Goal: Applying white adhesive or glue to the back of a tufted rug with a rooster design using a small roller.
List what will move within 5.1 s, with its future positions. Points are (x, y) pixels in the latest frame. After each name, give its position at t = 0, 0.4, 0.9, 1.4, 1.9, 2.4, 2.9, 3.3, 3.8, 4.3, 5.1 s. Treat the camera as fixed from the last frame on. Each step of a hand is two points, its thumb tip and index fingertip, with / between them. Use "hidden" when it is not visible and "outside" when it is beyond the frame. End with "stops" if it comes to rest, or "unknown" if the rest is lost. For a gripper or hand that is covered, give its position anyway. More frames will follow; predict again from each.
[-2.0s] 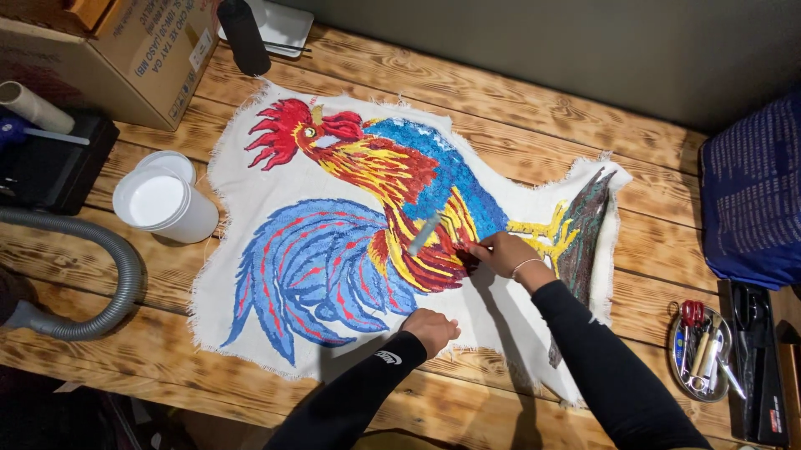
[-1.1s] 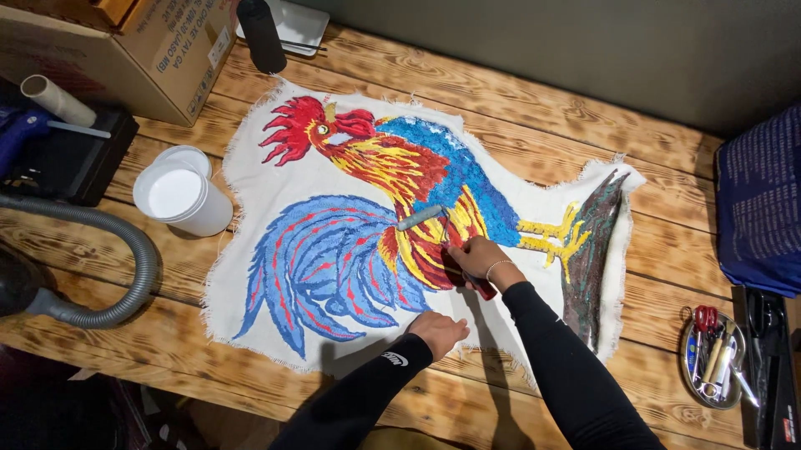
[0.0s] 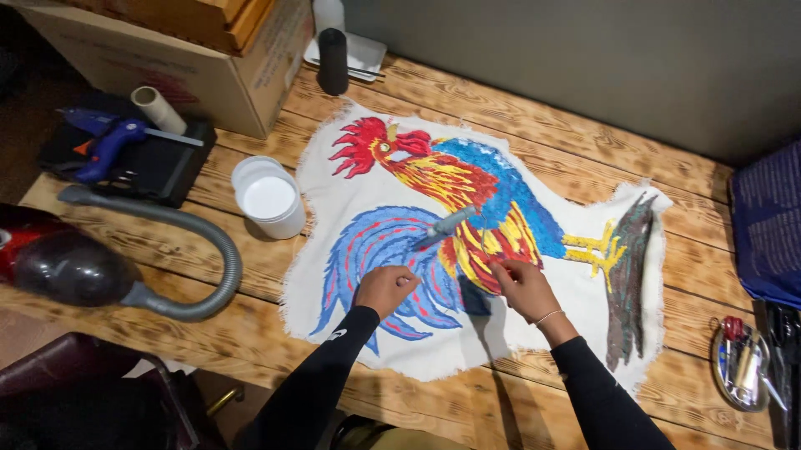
small gray paint roller with red handle: (472, 241) (311, 195) (294, 191) (313, 196) (432, 234) (501, 270) (489, 257) (494, 257) (495, 266) (495, 248) (542, 243)
left hand: (419, 284)/(415, 285) (309, 241)/(301, 251) (299, 233)/(293, 242) (306, 233)/(299, 242) (327, 237)/(322, 246) (398, 247)/(396, 244) (400, 248)/(396, 246) (400, 247)/(397, 247) (405, 250)/(402, 249) (408, 251)/(406, 248) (414, 252)/(411, 247)
right hand: (492, 268)/(499, 284) (338, 225)/(342, 214) (315, 223)/(321, 215) (334, 207)/(325, 227) (445, 257)/(431, 270) (503, 293)/(507, 301) (492, 278)/(498, 281) (497, 279)/(501, 286) (496, 292)/(502, 299) (499, 272)/(502, 278) (539, 267)/(535, 272)

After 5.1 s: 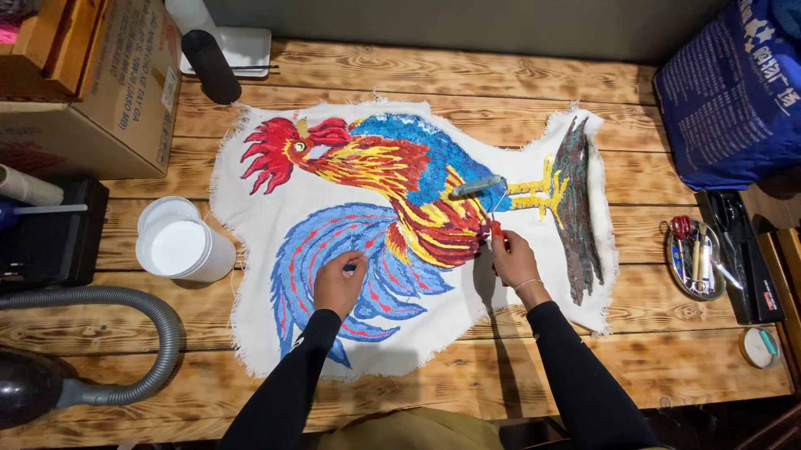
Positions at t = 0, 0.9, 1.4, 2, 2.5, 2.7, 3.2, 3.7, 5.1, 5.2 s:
small gray paint roller with red handle: (492, 210) (487, 212) (467, 204) (464, 214) (434, 233) (459, 253) (453, 250) (430, 227) (446, 267) (435, 253)
left hand: (365, 261)/(361, 255) (366, 259)/(363, 254) (365, 258)/(362, 253) (363, 258)/(360, 254) (360, 257)/(356, 253) (358, 258)/(355, 252) (346, 255)/(343, 252) (337, 248)/(335, 245) (318, 278)/(313, 272) (314, 284)/(311, 279)
right hand: (495, 236)/(493, 240) (498, 243)/(502, 231) (478, 233)/(482, 221) (478, 240)/(477, 239) (451, 253)/(451, 271) (475, 275)/(470, 283) (472, 274)/(468, 278) (443, 245)/(447, 259) (458, 292)/(465, 294) (443, 275)/(449, 287)

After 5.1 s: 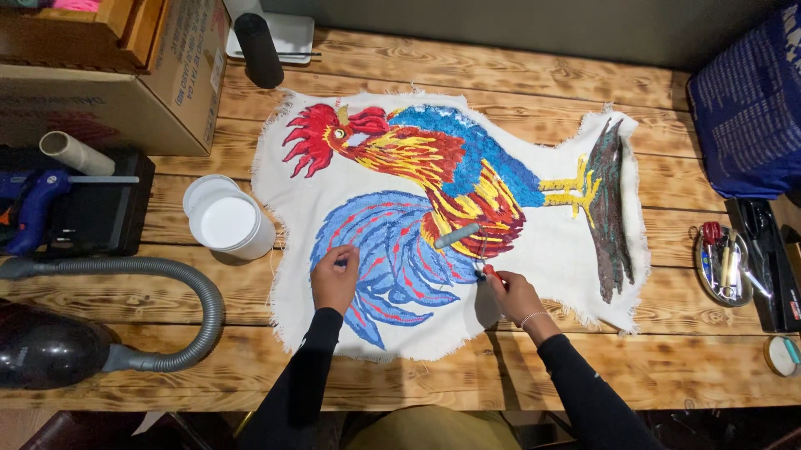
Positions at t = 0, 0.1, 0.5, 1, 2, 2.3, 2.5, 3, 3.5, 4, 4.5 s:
small gray paint roller with red handle: (478, 252) (469, 238) (472, 256) (321, 195) (271, 210) (266, 220) (263, 222) (370, 198) (488, 217) (558, 203) (551, 188)
left hand: (358, 252)/(352, 247) (354, 258)/(350, 254) (314, 265)/(311, 262) (270, 254)/(227, 261) (264, 253)/(208, 243) (256, 268)/(209, 254) (247, 269)/(210, 259) (307, 227)/(306, 225) (428, 222)/(422, 229) (477, 241)/(466, 240) (479, 232)/(468, 226)
right hand: (489, 276)/(494, 280) (476, 259)/(479, 272) (481, 277)/(483, 292) (341, 233)/(343, 223) (294, 238)/(289, 251) (302, 236)/(282, 253) (301, 238)/(279, 255) (405, 221)/(376, 235) (512, 242)/(481, 246) (577, 225)/(549, 233) (556, 216)/(546, 228)

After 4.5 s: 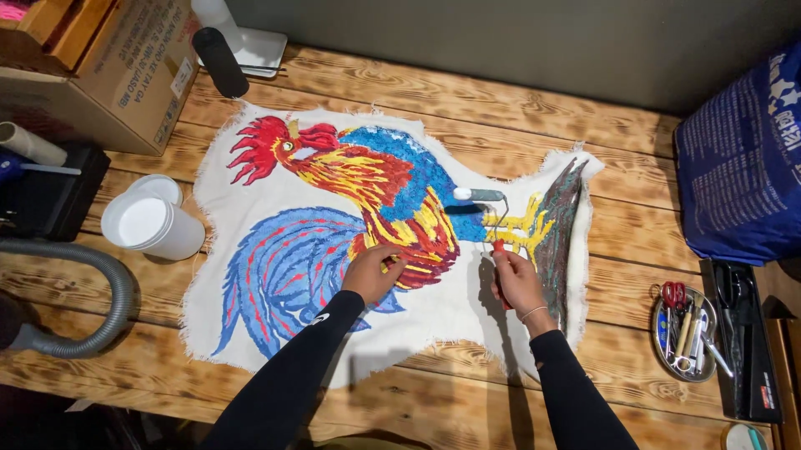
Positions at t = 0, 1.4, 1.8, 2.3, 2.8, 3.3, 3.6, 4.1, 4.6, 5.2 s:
small gray paint roller with red handle: (496, 222) (454, 166) (466, 172) (483, 192) (479, 196) (500, 224) (476, 207) (457, 188) (444, 184) (435, 192)
left hand: (406, 263)/(400, 255) (395, 236)/(391, 231) (394, 236)/(391, 231) (399, 238)/(396, 233) (399, 240)/(396, 234) (409, 242)/(405, 236) (403, 241)/(400, 234) (396, 241)/(392, 235) (394, 239)/(391, 234) (390, 238)/(387, 232)
right hand: (496, 253)/(489, 265) (459, 193)/(467, 196) (470, 203)/(479, 204) (487, 224)/(495, 227) (484, 225)/(491, 225) (507, 256)/(514, 254) (483, 240)/(490, 236) (461, 213)/(469, 219) (448, 210)/(456, 215) (431, 217)/(435, 222)

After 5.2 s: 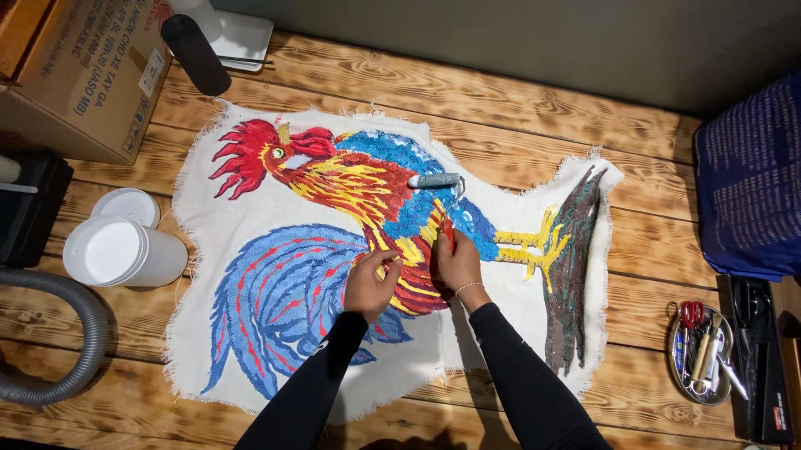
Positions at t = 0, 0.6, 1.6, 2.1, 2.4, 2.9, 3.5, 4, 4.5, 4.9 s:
small gray paint roller with red handle: (447, 206) (416, 188) (402, 162) (378, 152) (387, 180) (391, 183) (373, 183) (362, 178) (357, 178) (395, 184)
left hand: (399, 263)/(396, 254) (389, 260)/(386, 252) (365, 256)/(365, 251) (365, 254)/(363, 247) (364, 253)/(361, 246) (364, 245)/(362, 240) (305, 213)/(303, 211) (292, 208)/(296, 227) stops
right hand: (443, 235)/(446, 238) (414, 219)/(415, 215) (423, 182)/(423, 173) (422, 167)/(410, 148) (431, 177)/(411, 169) (435, 180)/(416, 176) (417, 181)/(398, 175) (413, 183)/(392, 172) (400, 185)/(383, 173) (433, 185)/(419, 179)

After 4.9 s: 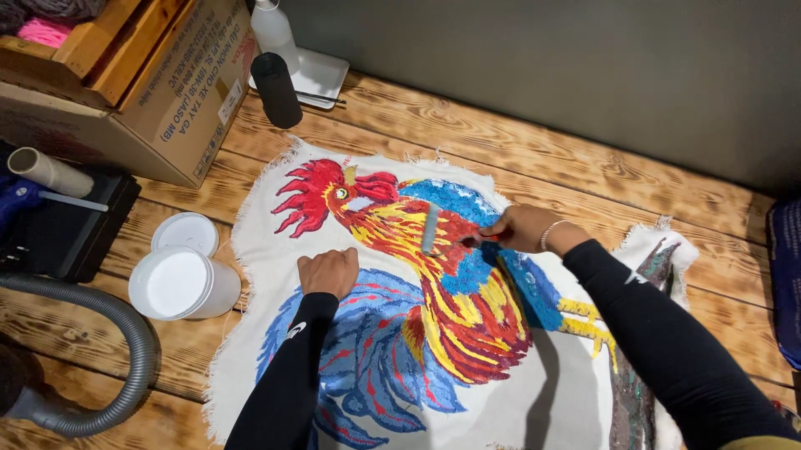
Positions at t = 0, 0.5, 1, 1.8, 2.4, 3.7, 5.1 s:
small gray paint roller with red handle: (453, 239) (480, 214) (456, 204) (453, 199) (431, 199) (464, 216) (481, 235)
right hand: (494, 246)/(478, 236) (513, 212)/(508, 207) (493, 203)/(491, 197) (480, 185)/(488, 169) (460, 189)/(469, 186) (491, 221)/(499, 227) (505, 249)/(510, 261)

